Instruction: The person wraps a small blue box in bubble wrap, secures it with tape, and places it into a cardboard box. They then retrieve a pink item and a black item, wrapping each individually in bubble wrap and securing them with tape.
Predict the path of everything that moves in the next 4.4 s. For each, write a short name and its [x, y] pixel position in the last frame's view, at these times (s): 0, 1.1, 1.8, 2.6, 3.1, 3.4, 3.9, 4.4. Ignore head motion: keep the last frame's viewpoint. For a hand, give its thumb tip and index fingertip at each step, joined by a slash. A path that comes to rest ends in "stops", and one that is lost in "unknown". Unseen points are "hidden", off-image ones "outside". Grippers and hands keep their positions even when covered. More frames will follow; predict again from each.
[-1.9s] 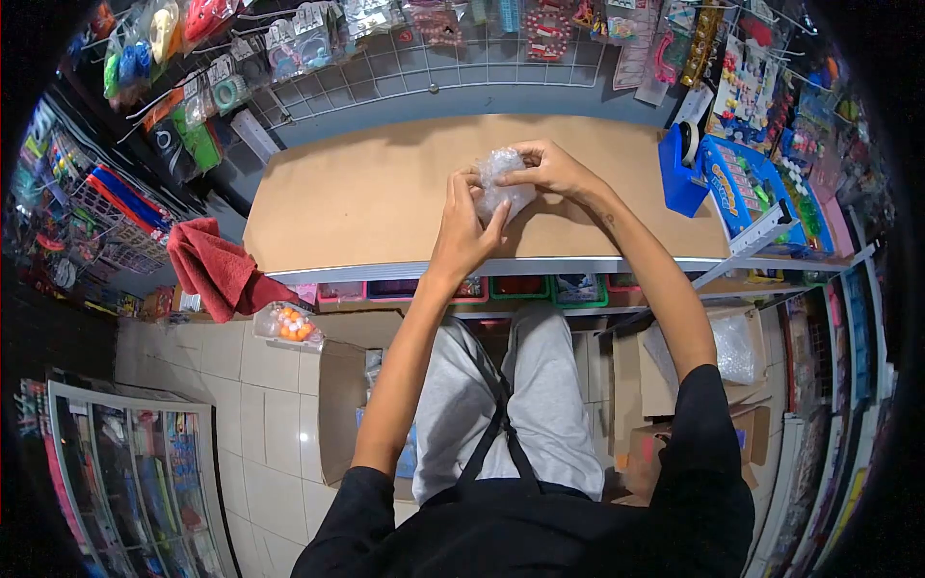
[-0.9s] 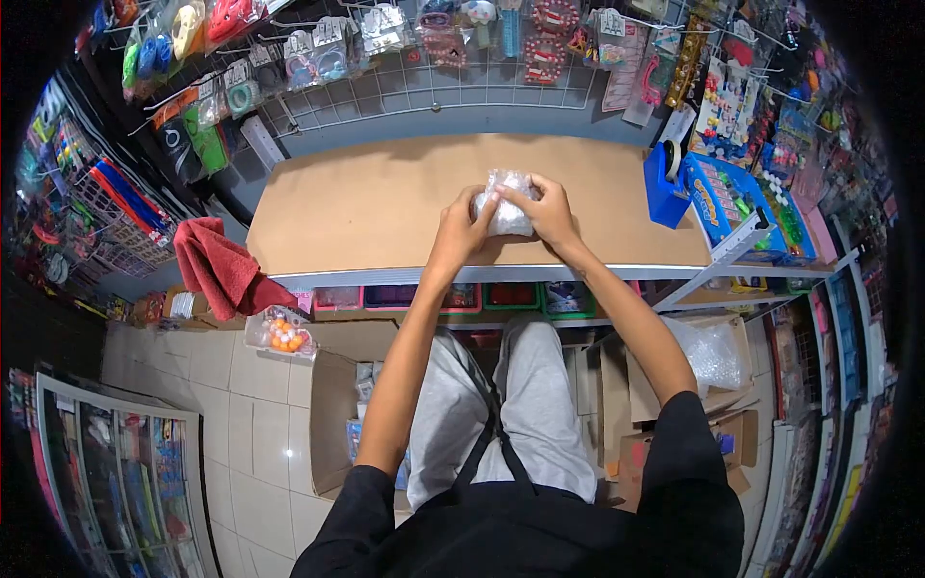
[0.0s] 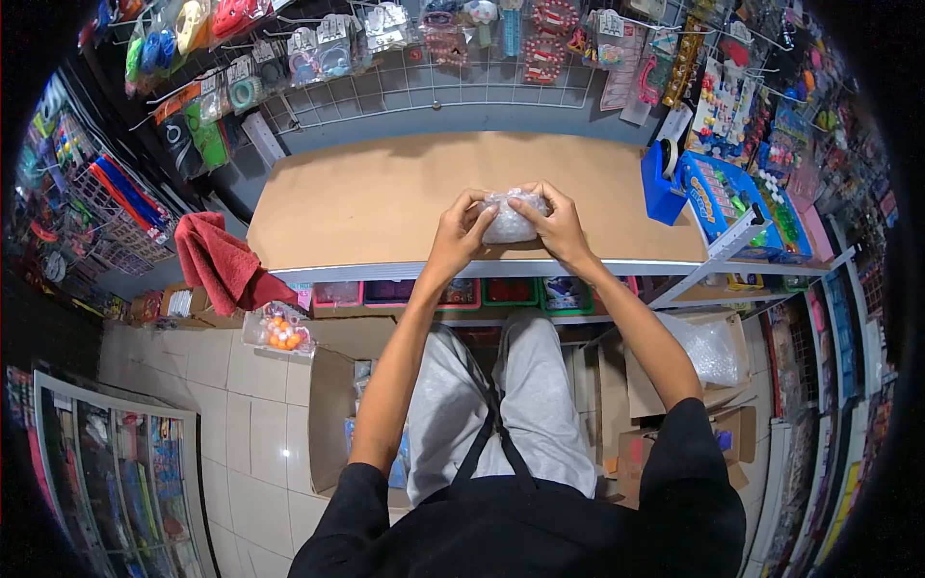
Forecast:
small pink item in bubble wrap: [512, 217] [506, 249] [516, 239] stops
left hand: [496, 210]/[496, 202] [499, 261]/[501, 229] [496, 229]/[496, 223] stops
right hand: [511, 204]/[521, 204] [516, 262]/[523, 236] [681, 162]/[681, 163] [678, 180]/[677, 186] [676, 200]/[677, 205] [674, 200]/[675, 205] [673, 215]/[674, 216] [517, 225]/[516, 223]

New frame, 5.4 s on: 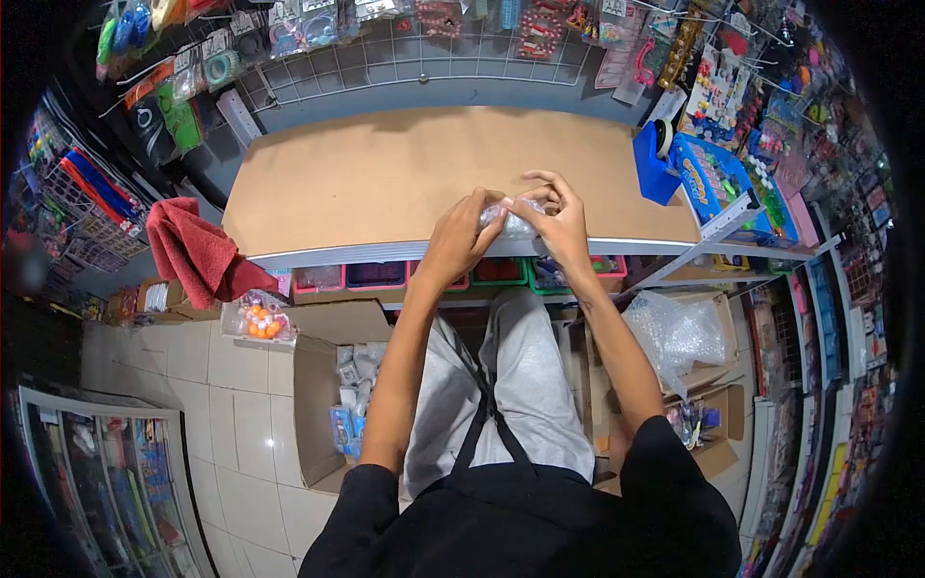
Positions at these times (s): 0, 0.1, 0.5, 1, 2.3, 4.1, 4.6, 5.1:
small pink item in bubble wrap: [512, 218] [510, 219] [511, 218] [484, 250] [381, 397] hidden hidden hidden
left hand: [505, 215]/[495, 201] [506, 215]/[496, 201] [501, 220]/[495, 199] [488, 256]/[457, 226] [379, 393]/[375, 400] unknown
right hand: [508, 205]/[523, 180] [508, 202]/[518, 184] [507, 209]/[510, 198] [492, 281]/[509, 253] [538, 366]/[537, 360] unknown

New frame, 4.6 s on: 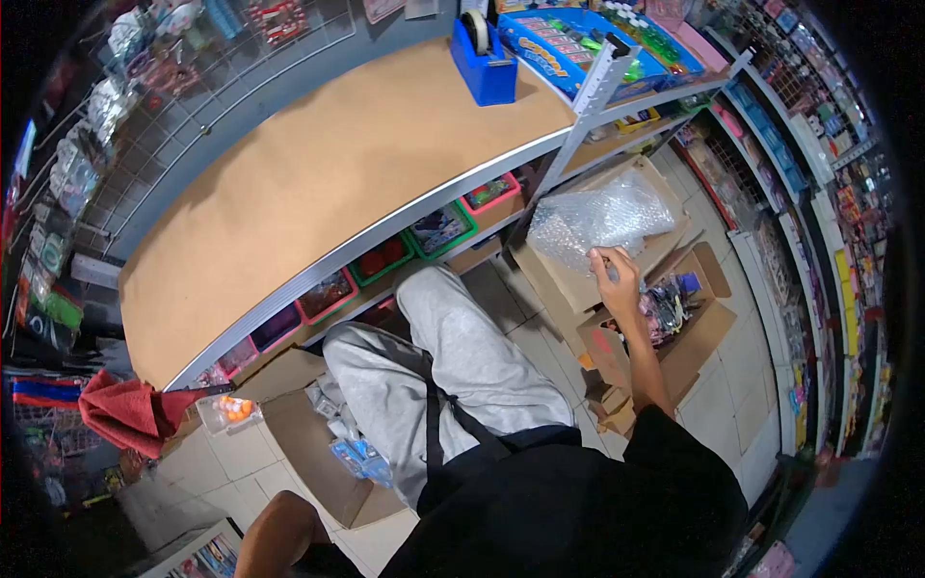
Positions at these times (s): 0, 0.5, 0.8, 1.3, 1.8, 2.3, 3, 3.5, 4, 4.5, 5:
clear bubble wrap sheet: [596, 221] [608, 218] [634, 217] [463, 243] [271, 228] [238, 229] [271, 215] [300, 193] stops

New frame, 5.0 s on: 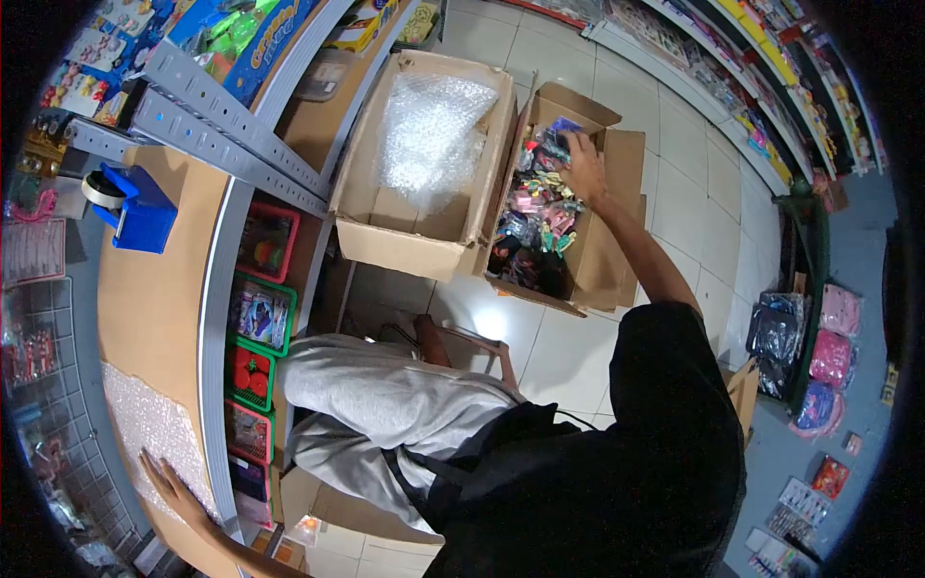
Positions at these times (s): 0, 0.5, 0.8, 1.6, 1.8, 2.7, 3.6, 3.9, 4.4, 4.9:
clear bubble wrap sheet: [155, 441] [155, 441] [155, 441] [155, 441] [155, 441] [155, 441] [173, 487] [177, 506] stops
pair of black rolls with orange logos: [538, 270] [538, 270] [538, 270] [587, 227] [578, 231] [541, 240] [153, 497] [159, 482] [156, 485] [162, 494]
left hand: [160, 463]/[141, 452] [160, 464]/[142, 452] [160, 463]/[142, 450] [161, 463]/[143, 450] [160, 462]/[143, 449] [199, 494]/[168, 480] [195, 524]/[194, 534] [183, 521]/[162, 525] [171, 482]/[147, 478] [174, 485]/[150, 476]
right hand: [553, 161]/[561, 132] [562, 193]/[562, 169] [543, 261]/[535, 234] [592, 198]/[573, 198] [577, 200]/[560, 205] [544, 213]/[551, 202] [142, 489]/[132, 460] [154, 479]/[138, 441] [182, 476]/[153, 454] [186, 482]/[155, 473]

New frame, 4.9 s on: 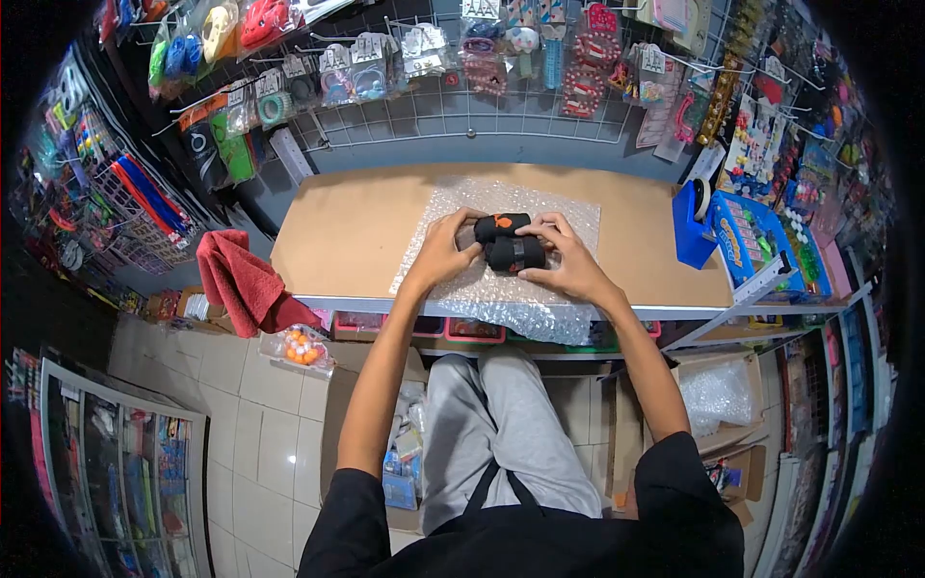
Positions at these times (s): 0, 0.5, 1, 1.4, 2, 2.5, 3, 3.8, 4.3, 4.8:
clear bubble wrap sheet: [500, 262] [500, 262] [500, 262] [503, 260] [494, 261] [476, 264] [477, 268] [502, 265] stops
pair of black rolls with orange logos: [509, 243] [508, 242] [512, 244] [517, 243] [515, 242] [500, 240] [500, 242] [510, 241] [510, 248] [539, 215]
left hand: [483, 249]/[484, 217] [487, 239]/[491, 215] [521, 262]/[513, 215] [520, 261]/[513, 218] [520, 258]/[509, 220] [507, 258]/[476, 198] [513, 262]/[476, 193] [521, 276]/[492, 201] [509, 285]/[495, 205] [459, 263]/[469, 234]
right hand: [522, 277]/[522, 237] [525, 273]/[523, 235] [523, 273]/[522, 233] [579, 226]/[600, 217] [525, 212]/[538, 196] [490, 260]/[495, 248] [505, 259]/[501, 248] [606, 202]/[615, 194] [524, 290]/[504, 215] [545, 253]/[538, 197]

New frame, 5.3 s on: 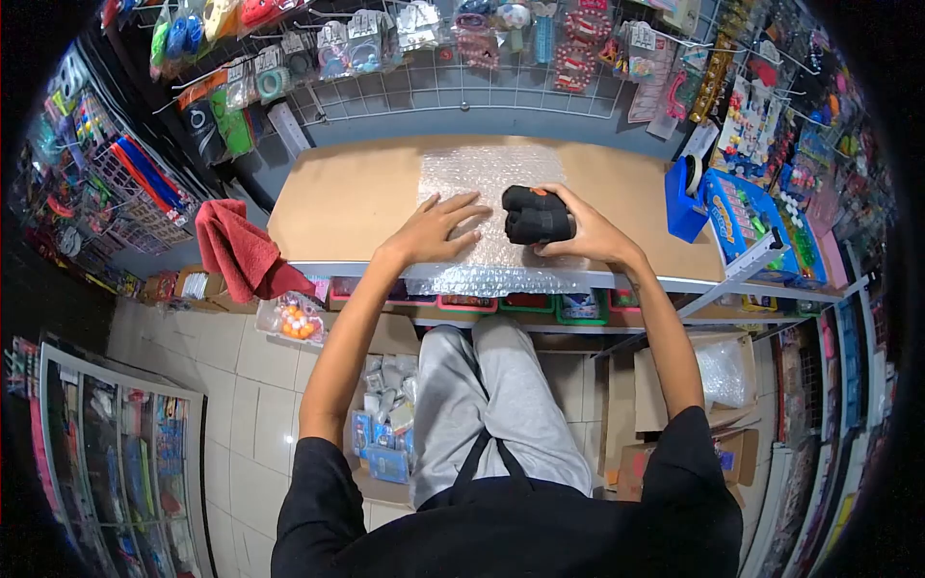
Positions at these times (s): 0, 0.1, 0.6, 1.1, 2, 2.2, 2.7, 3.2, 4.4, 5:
clear bubble wrap sheet: [491, 218] [487, 218] [487, 218] [481, 213] [475, 199] [476, 197] [477, 199] [479, 192] [492, 170] [492, 211]
pair of black rolls with orange logos: [538, 217] [519, 228] [492, 230] [487, 222] [488, 215] [490, 214] [498, 212] [505, 204] [498, 169] [493, 210]
left hand: [478, 238]/[484, 203] [473, 240]/[476, 196] [480, 263]/[483, 201] [481, 251]/[487, 195] [488, 228]/[491, 201] [486, 217]/[491, 198] [494, 258]/[505, 212] [495, 221]/[494, 192] [492, 205]/[482, 152] [480, 236]/[479, 185]
right hand: [542, 256]/[531, 195] [525, 267]/[515, 204] [496, 267]/[497, 198] [520, 282]/[516, 264] [509, 211]/[510, 198] [507, 207]/[510, 200] [507, 207]/[505, 193] [503, 220]/[500, 184] [507, 192]/[502, 138] [508, 237]/[497, 189]

